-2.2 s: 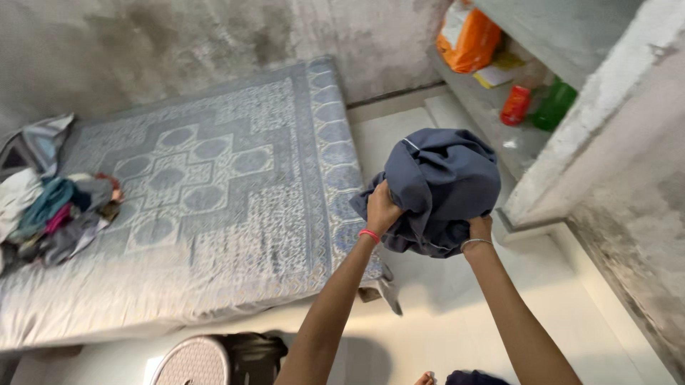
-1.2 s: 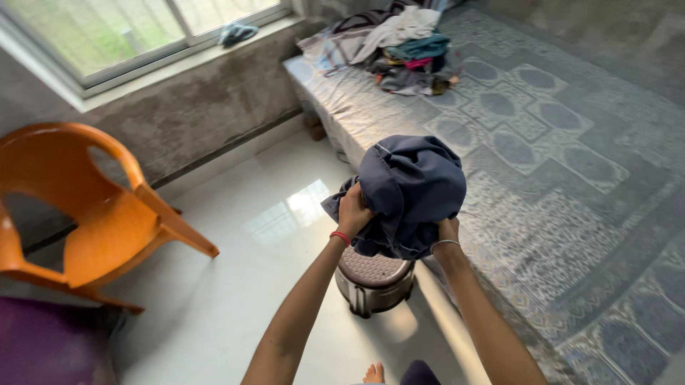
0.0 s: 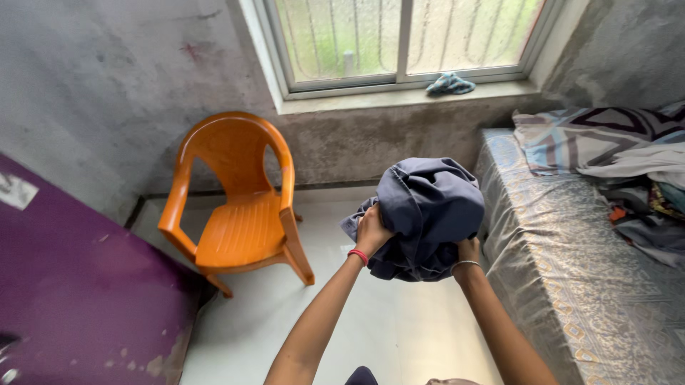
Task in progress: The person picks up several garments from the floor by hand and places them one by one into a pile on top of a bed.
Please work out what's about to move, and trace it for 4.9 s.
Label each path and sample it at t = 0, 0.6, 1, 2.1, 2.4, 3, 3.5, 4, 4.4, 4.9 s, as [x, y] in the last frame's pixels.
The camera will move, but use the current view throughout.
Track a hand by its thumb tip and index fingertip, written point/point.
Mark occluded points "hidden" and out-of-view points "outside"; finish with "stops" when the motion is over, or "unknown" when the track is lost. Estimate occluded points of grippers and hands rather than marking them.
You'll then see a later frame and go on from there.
blue-grey garment: [423, 218] [499, 172] [564, 177] outside outside outside outside outside stops
left hand: [399, 226]/[388, 205] [475, 171]/[472, 156] [539, 169]/[543, 156] [678, 172]/outside [656, 200]/outside [653, 206]/outside [655, 205]/outside [674, 220]/outside [670, 244]/outside [679, 331]/outside
right hand: [451, 232]/[451, 227] [519, 195]/[524, 195] [590, 213]/[586, 215] outside [648, 215]/outside [645, 215]/outside [653, 222]/outside [669, 238]/outside [662, 266]/outside [671, 352]/outside

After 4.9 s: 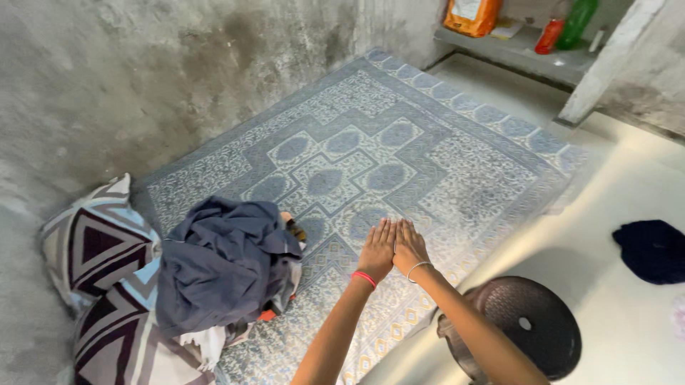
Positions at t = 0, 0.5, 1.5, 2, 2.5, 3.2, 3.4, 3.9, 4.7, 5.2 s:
left hand: [389, 247]/[393, 222] [543, 258]/[557, 231] outside outside outside outside outside outside [659, 179]/[656, 153] [620, 199]/[612, 182]
right hand: [399, 247]/[400, 222] [548, 262]/[558, 231] outside outside outside outside outside outside [684, 207]/outside [624, 208]/[627, 191]

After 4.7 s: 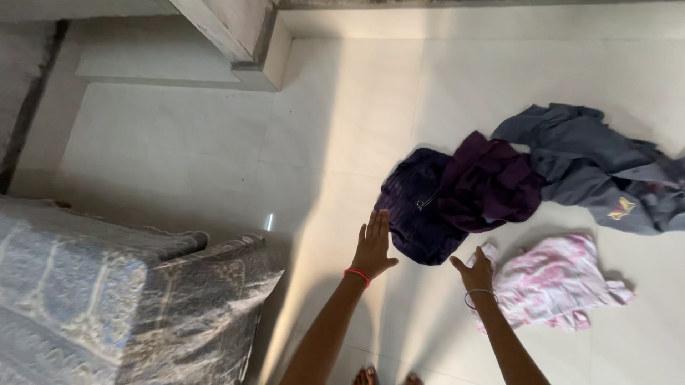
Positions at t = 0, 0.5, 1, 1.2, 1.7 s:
navy zippered garment: [420, 205] [420, 205] [383, 183] [383, 186] [462, 230]
left hand: [397, 262]/[385, 211] [384, 251]/[373, 216] [357, 217]/[364, 225] [366, 195]/[385, 193] [433, 267]/[429, 248]
right hand: [449, 256]/[480, 243] [401, 238]/[400, 204] [397, 206]/[396, 195] [380, 218]/[382, 201] [565, 256]/[522, 235]

